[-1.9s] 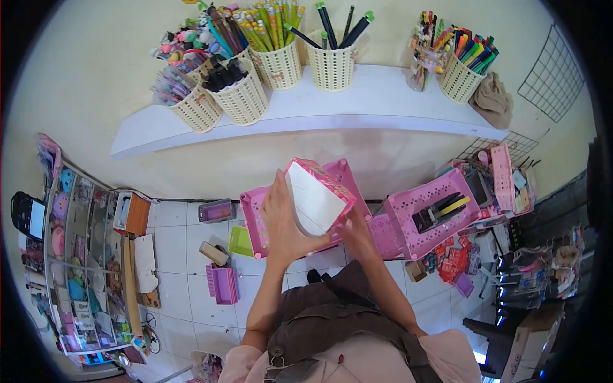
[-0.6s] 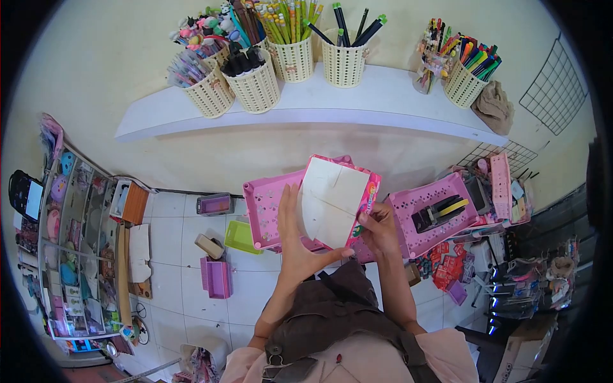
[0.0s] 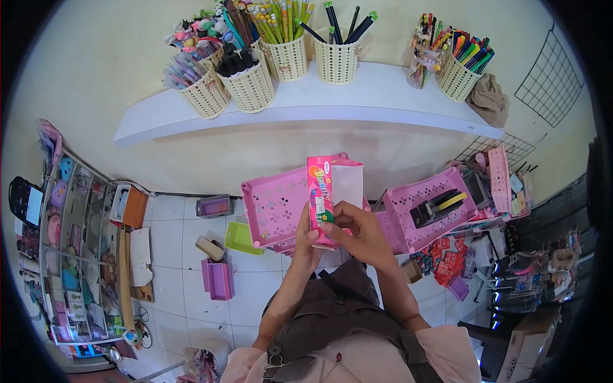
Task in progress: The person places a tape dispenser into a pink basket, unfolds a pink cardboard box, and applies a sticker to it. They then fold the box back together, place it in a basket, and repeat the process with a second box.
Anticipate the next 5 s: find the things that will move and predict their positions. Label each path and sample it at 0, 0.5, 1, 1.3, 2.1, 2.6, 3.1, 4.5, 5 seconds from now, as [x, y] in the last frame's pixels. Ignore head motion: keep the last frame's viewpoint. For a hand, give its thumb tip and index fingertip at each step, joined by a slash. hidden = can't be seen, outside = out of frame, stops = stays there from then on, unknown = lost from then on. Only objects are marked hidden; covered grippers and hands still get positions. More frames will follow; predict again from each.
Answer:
pink cardboard box: [334, 191] [321, 196] [327, 196] [320, 209] [329, 218] [310, 192] [306, 194] [310, 200] [310, 200]
left hand: [318, 232]/[319, 200] [304, 237]/[319, 211] [302, 219]/[273, 195] [311, 243]/[311, 215] [320, 231]/[318, 225] [318, 222]/[323, 215] [335, 215]/[341, 207] [428, 210]/[428, 197] [426, 221]/[430, 203]
right hand: [325, 225]/[328, 224] [315, 233]/[317, 225] [318, 230]/[314, 220] [323, 231]/[322, 207] [336, 234]/[335, 208] [330, 218]/[333, 193] [440, 222]/[438, 220] [414, 219]/[413, 221] [420, 225]/[415, 228]

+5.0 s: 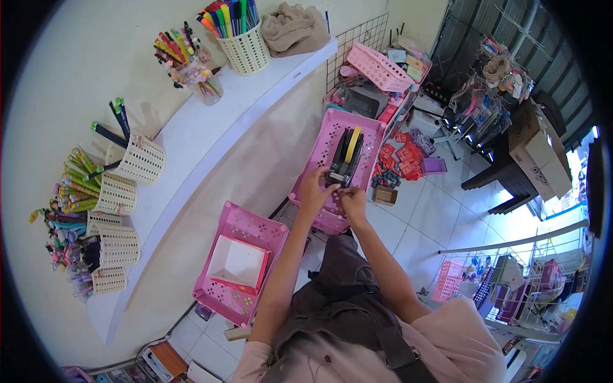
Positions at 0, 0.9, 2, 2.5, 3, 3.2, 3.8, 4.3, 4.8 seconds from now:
pink cardboard box: [239, 264] [239, 264] [239, 264] [233, 259] [228, 260] [224, 255] [234, 262] stops
clear tape strip: [341, 189] [343, 191] [348, 203] [300, 245] [297, 246] [283, 250] [239, 257] [245, 255] [245, 253]
left hand: [338, 185]/[327, 167] [330, 191]/[323, 173] [309, 190]/[293, 176] [267, 266]/[258, 243] [262, 263]/[256, 246] [251, 262]/[242, 244] [248, 267]/[224, 257] [259, 258]/[233, 248] [260, 255]/[236, 247]
right hand: [338, 190]/[337, 196] [342, 190]/[346, 193] [345, 205]/[350, 204] [302, 247]/[308, 239] [302, 249]/[306, 240] [290, 255]/[285, 247] [258, 261]/[244, 251] [249, 257]/[244, 253] [250, 254]/[246, 250]

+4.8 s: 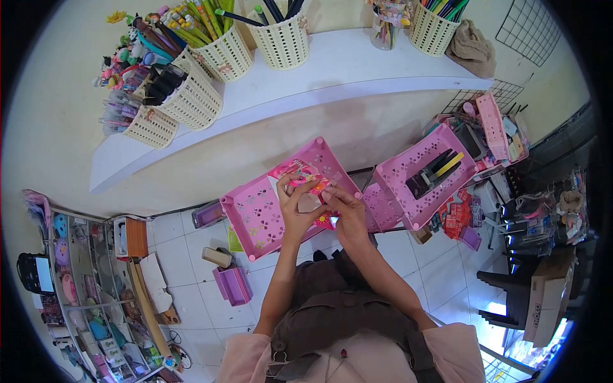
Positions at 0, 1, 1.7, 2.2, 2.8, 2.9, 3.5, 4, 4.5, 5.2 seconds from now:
clear tape strip: [323, 193] [323, 191] hidden hidden hidden hidden hidden [353, 194] [332, 186] [328, 186]
left hand: [330, 204]/[317, 182] [327, 203]/[317, 184] [328, 200]/[317, 184] [329, 202]/[311, 183] [327, 204]/[321, 190] [328, 204]/[321, 191] stops
right hand: [326, 197]/[326, 191] [324, 196]/[328, 190] [319, 202]/[331, 188] [325, 202]/[332, 188] [334, 206]/[331, 192] [335, 206]/[331, 193] [336, 205]/[335, 193] [355, 194]/[358, 180] [338, 182]/[336, 179] [333, 182]/[332, 181]

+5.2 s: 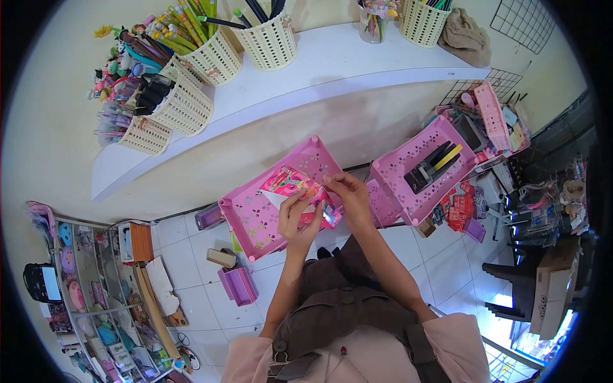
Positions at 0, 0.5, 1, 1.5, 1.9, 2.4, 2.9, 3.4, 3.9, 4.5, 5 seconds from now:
pink cardboard box: [300, 195] [296, 195] [291, 197] [289, 199] [287, 200] [287, 199] [288, 198] [273, 199] [282, 195] [263, 198] [266, 214]
clear tape strip: [322, 185] [315, 189] [309, 193] [296, 198] [293, 202] hidden hidden hidden hidden hidden hidden
left hand: [320, 203]/[311, 194] [312, 198]/[309, 190] [304, 202]/[300, 196] [294, 208]/[284, 201] [290, 212]/[278, 205] [293, 212]/[281, 206] [295, 211]/[284, 206] [270, 211]/[261, 218] [242, 222]/[241, 217] [243, 255]/[245, 204] [245, 242]/[253, 200]
right hand: [327, 181]/[326, 179] [322, 185]/[320, 183] [316, 191]/[315, 188] [306, 198]/[307, 194] [297, 202]/[302, 200] [310, 201]/[315, 192] [310, 219]/[299, 201] [315, 204]/[320, 183] [304, 205]/[303, 192] [290, 250]/[273, 234] [286, 276]/[274, 254]

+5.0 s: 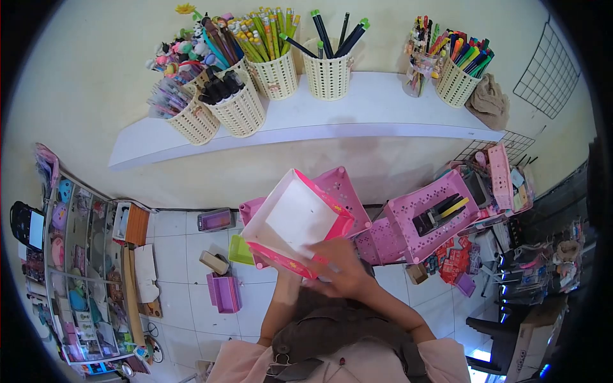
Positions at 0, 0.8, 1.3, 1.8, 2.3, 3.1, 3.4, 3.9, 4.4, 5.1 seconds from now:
pink cardboard box: [297, 223] [306, 214] [299, 211] [301, 216] [299, 215] [300, 215] [300, 215] [301, 218] [292, 217] [288, 196]
clear tape strip: hidden hidden hidden hidden hidden [425, 226] [426, 232] [410, 227] [289, 212] [274, 207]
left hand: [269, 245]/[281, 210] [290, 230]/[279, 218] [279, 211]/[276, 215] [284, 220]/[273, 211] [285, 221]/[275, 209] [286, 219]/[270, 210] [284, 219]/[269, 210] [285, 222]/[270, 209] [271, 207]/[264, 200] [241, 208]/[246, 193]
right hand: [306, 280]/[305, 256] [340, 214]/[338, 201] [328, 218]/[332, 206] [436, 232]/[440, 230] [440, 221]/[436, 224] [421, 229]/[419, 229] [428, 239]/[427, 237] [407, 230]/[411, 227] [290, 219]/[294, 212] [278, 214]/[282, 209]

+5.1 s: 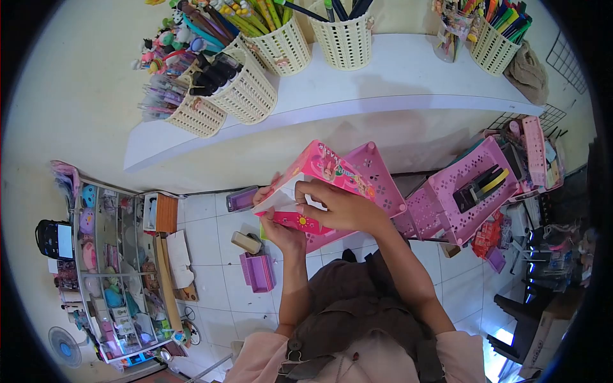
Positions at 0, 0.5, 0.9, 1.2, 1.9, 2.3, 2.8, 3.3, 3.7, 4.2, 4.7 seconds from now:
pink cardboard box: [311, 187] [307, 192] [335, 193] [345, 198] [345, 188] [342, 185] [342, 185] [344, 185] stops
clear tape strip: [296, 203] [326, 242] [346, 216] [343, 219] [353, 222] [339, 213] [341, 210] [343, 209] hidden hidden hidden
left hand: [261, 204]/[265, 185] [284, 200]/[269, 189] [342, 211]/[319, 200] [347, 229]/[336, 197] [341, 222]/[341, 202] [338, 218]/[338, 201] [338, 217]/[338, 200] [340, 218]/[340, 203] [339, 221]/[339, 206] [341, 214]/[341, 204] [343, 215]/[343, 204]
right hand: [301, 211]/[305, 204] [330, 255]/[336, 241] [347, 225]/[349, 213] [348, 225]/[351, 219] [358, 233]/[358, 225] [343, 222]/[350, 214] [346, 216]/[351, 209] [349, 218]/[356, 211] [348, 218]/[358, 210] [349, 218]/[357, 199] [353, 216]/[357, 200]

